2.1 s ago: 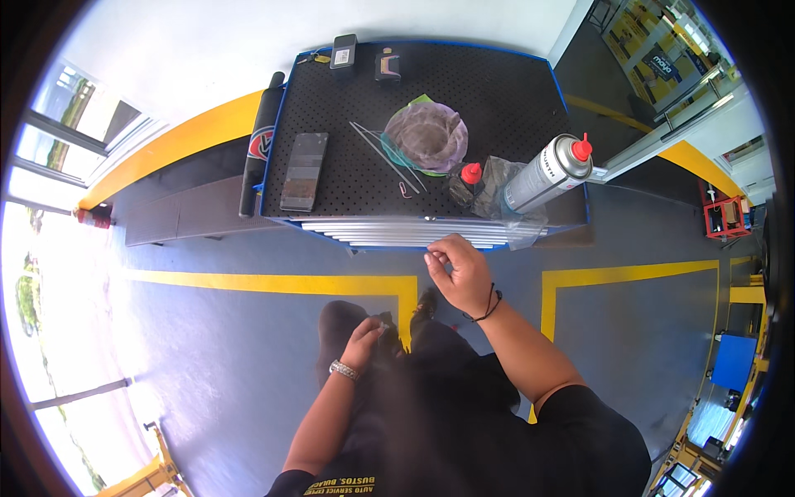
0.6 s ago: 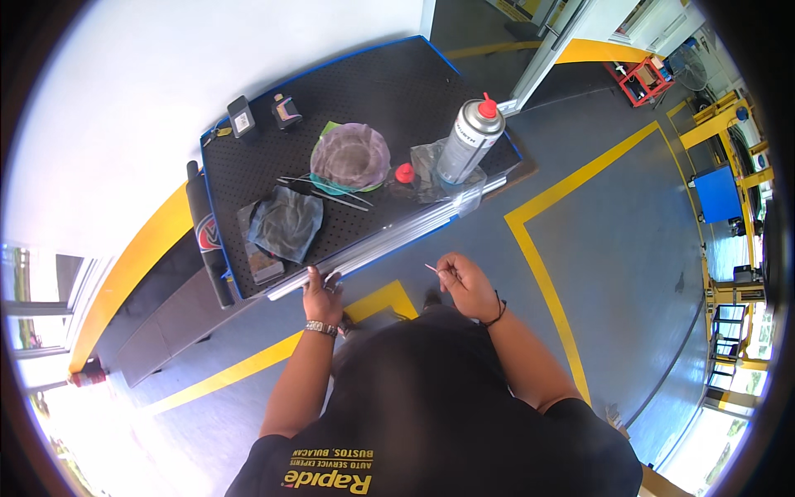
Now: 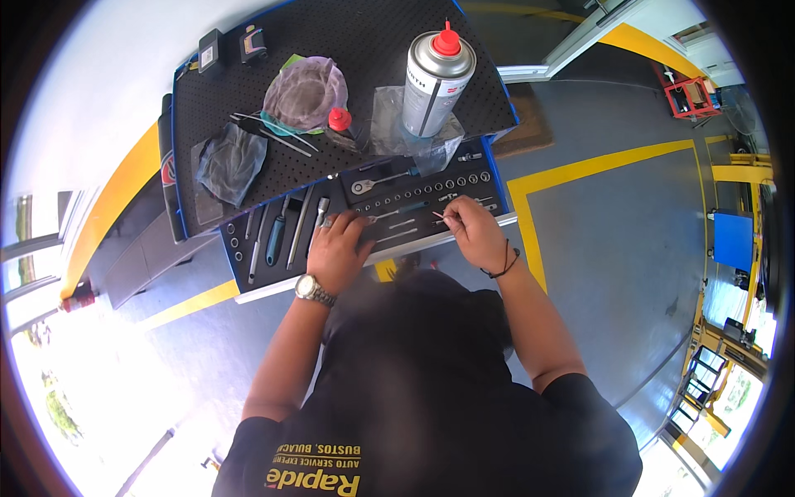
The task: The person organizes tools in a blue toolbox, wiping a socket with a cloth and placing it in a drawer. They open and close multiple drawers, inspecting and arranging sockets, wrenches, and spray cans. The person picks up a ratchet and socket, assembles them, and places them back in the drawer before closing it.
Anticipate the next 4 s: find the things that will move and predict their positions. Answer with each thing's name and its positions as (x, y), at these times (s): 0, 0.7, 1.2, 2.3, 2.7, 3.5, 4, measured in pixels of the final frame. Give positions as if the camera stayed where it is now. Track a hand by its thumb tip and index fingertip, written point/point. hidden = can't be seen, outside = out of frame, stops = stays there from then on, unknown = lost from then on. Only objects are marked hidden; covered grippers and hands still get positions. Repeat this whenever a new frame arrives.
blue toolbox drawer with socket set: (363, 217) (375, 230) (368, 237) (360, 240) stops
small metal hex key: (440, 216) (490, 229) (415, 240) (413, 250) (407, 251) hidden hidden
left hand: (368, 241)/(363, 220) (379, 247)/(358, 231) (392, 265)/(367, 256) (389, 273)/(369, 270) stops
right hand: (448, 219)/(451, 215) (489, 226)/(487, 221) (423, 233)/(422, 228) (428, 249)/(427, 246) (417, 244)/(417, 239) (419, 242)/(423, 232) (420, 244)/(425, 234)

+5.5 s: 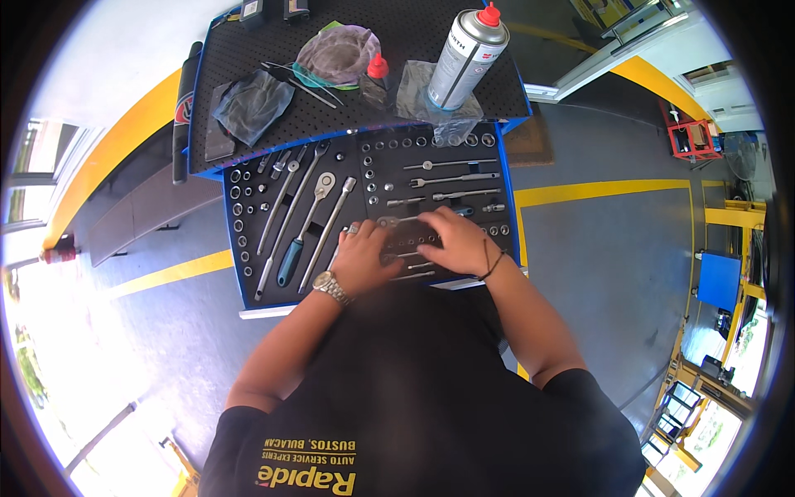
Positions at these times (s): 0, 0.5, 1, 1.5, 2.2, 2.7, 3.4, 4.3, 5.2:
blue toolbox drawer with socket set: (370, 214) (374, 218) (382, 228) (375, 186) (354, 154) (362, 158) (371, 188) (380, 244) (378, 237)
spray can with red cap: (465, 60) (465, 60) (465, 60) (630, 194) (526, 76) (528, 68) stops
clear plastic bag: (432, 108) (432, 108) (432, 108) (483, 130) (324, 215) (326, 198) (311, 274) (331, 368) (326, 363)
small dark metal bit: hidden hidden hidden hidden (438, 88) (425, 103) (492, 220) (483, 149) hidden
left hand: (398, 264)/(388, 236) (408, 269)/(405, 231) (417, 257)/(418, 233) (466, 174)/(470, 159) (319, 219)/(333, 205) (314, 166)/(318, 175) (295, 236)/(306, 248) (313, 339)/(332, 331) (313, 330)/(332, 327)
right hand: (424, 248)/(424, 226) (457, 264)/(459, 264) (513, 173)/(568, 148) (620, 195)/(669, 188) (501, 81)/(546, 74) (425, 105)/(432, 102) (490, 217)/(486, 211) (487, 157)/(484, 150) (359, 198)/(358, 183)

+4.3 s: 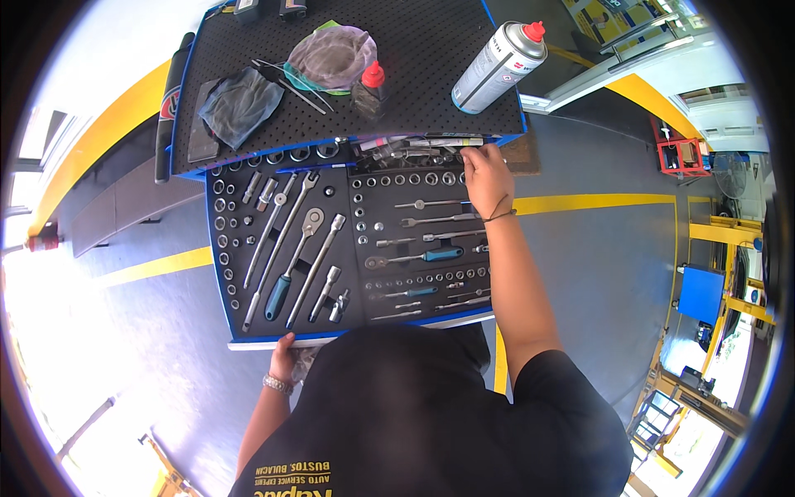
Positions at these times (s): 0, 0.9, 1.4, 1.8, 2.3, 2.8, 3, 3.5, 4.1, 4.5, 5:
blue toolbox drawer with socket set: (358, 242) (356, 235) (354, 235) (361, 222) stops
clear plastic bag: (304, 363) (300, 358) (307, 357) (294, 331) (290, 224) (325, 236) (335, 246) (359, 250) (292, 89) (301, 74) (314, 82)
white zip ties: (294, 87) (294, 87) (292, 63) (283, 77) (338, 189) (340, 223) (303, 219) (302, 253) (268, 26) outside (335, 69)
left hand: (288, 333)/(307, 327) (289, 325)/(307, 323) (299, 335)/(312, 330) (288, 324)/(289, 302) (294, 250)/(293, 232) (311, 248)/(311, 226) (321, 249)/(324, 231) (343, 268)/(342, 251) (272, 70)/(269, 43) (262, 40)/(262, 22) (301, 96)/(293, 88)
right hand: (467, 159)/(464, 153) (338, 192)/(337, 178) (307, 108)/(319, 99) (317, 116)/(328, 115) (377, 251)/(377, 250) (367, 262)/(356, 257) (355, 266)/(349, 269) (353, 265)/(350, 264) (407, 261)/(402, 260) (425, 268)/(424, 265) (417, 272)/(417, 270)

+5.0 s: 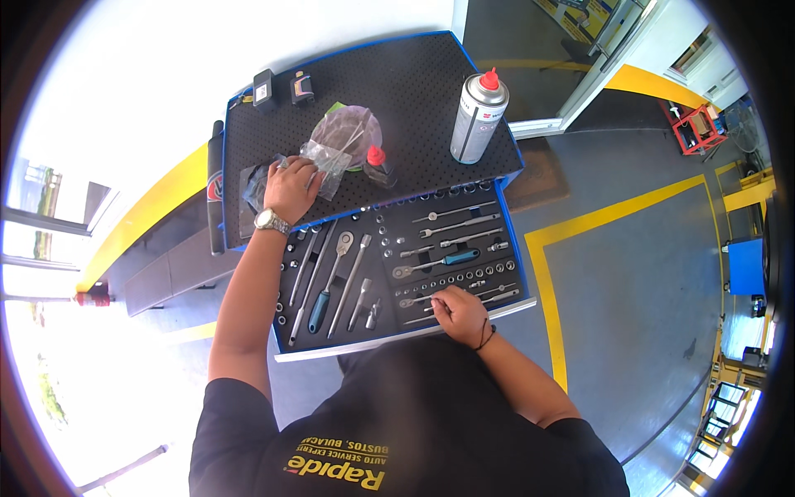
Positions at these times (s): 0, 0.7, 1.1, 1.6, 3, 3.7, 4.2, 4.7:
clear plastic bag: (324, 166) (277, 191) stops
white zip ties: (342, 149) (355, 132) stops
green and purple cloth pile: (347, 134) (347, 123) (328, 166) (323, 178) stops
long silver swivel socket: hidden hidden hidden hidden hidden (414, 276) (416, 327) (402, 323)
left hand: (322, 174)/(315, 168) (333, 121)/(326, 118) (313, 194)/(309, 187) (340, 280)/(338, 275) (354, 321)/(347, 306) (390, 307)/(384, 279) (404, 348)/(414, 323) (390, 345)/(398, 314)
right hand: (436, 302)/(437, 301) (434, 302)/(435, 300) (435, 303)/(437, 301) (437, 299)/(440, 296) (413, 200)/(412, 194) (439, 277)/(442, 258) (437, 335)/(438, 307) (420, 336)/(424, 303)

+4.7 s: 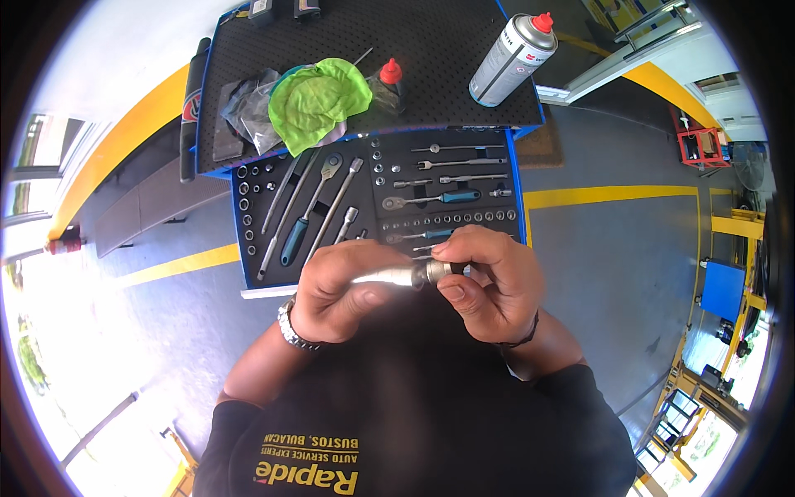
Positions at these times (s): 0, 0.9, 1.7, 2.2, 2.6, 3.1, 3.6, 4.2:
blue toolbox drawer with socket set: (379, 205) (379, 205) (379, 205) (366, 206) (361, 205) (351, 208) stops
long silver swivel socket: (407, 273) (403, 258) (458, 178) (412, 202) (395, 184) (345, 262) (303, 289) (264, 335)
left hand: (388, 300)/(400, 260) (381, 273)/(400, 253) (363, 276)/(358, 272) (347, 283)/(348, 283) (346, 281)/(351, 279) (329, 262)/(335, 245) (291, 291)/(286, 277) (254, 347)/(236, 327)
right hand: (430, 293)/(444, 250) (422, 266)/(426, 235) (490, 165)/(481, 163) (420, 177)/(403, 184) (396, 163)/(389, 176) (341, 271)/(345, 247) (298, 303)/(307, 286) (267, 350)/(266, 326)

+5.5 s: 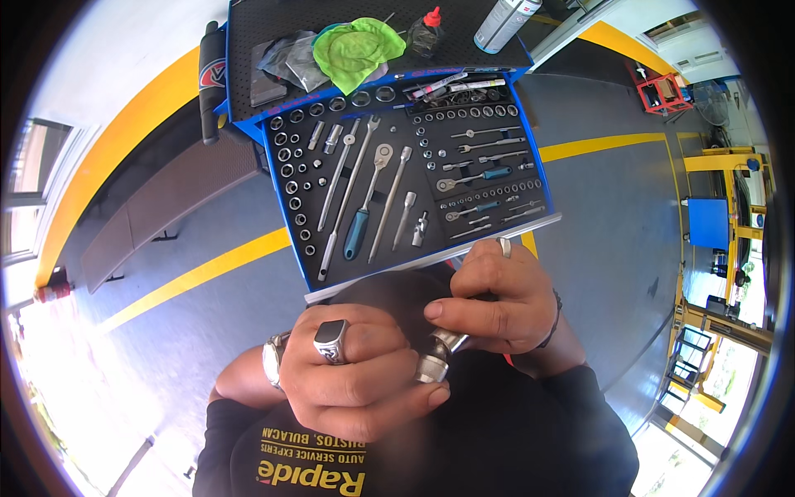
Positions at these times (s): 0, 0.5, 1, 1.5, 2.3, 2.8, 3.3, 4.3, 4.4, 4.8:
long silver swivel socket: (442, 350) (442, 326) (447, 313) (447, 292) (468, 283) (475, 264) (478, 270) (456, 283) (461, 275) (454, 272)
left hand: (431, 378)/(432, 396) (428, 354)/(419, 333) (428, 344)/(423, 317) (417, 316)/(403, 294) (431, 301)/(423, 276) (442, 294)/(437, 265) (443, 303)/(431, 275) (441, 298)/(427, 277) (435, 286)/(424, 266) (421, 292)/(417, 262)
right hand: (436, 347)/(428, 316) (432, 348)/(425, 302) (446, 334)/(438, 292) (445, 314)/(448, 282) (474, 295)/(472, 275) (478, 274)/(482, 253) (481, 280)/(480, 256) (474, 287)/(469, 277) (471, 283)/(464, 271) (466, 281)/(457, 268)

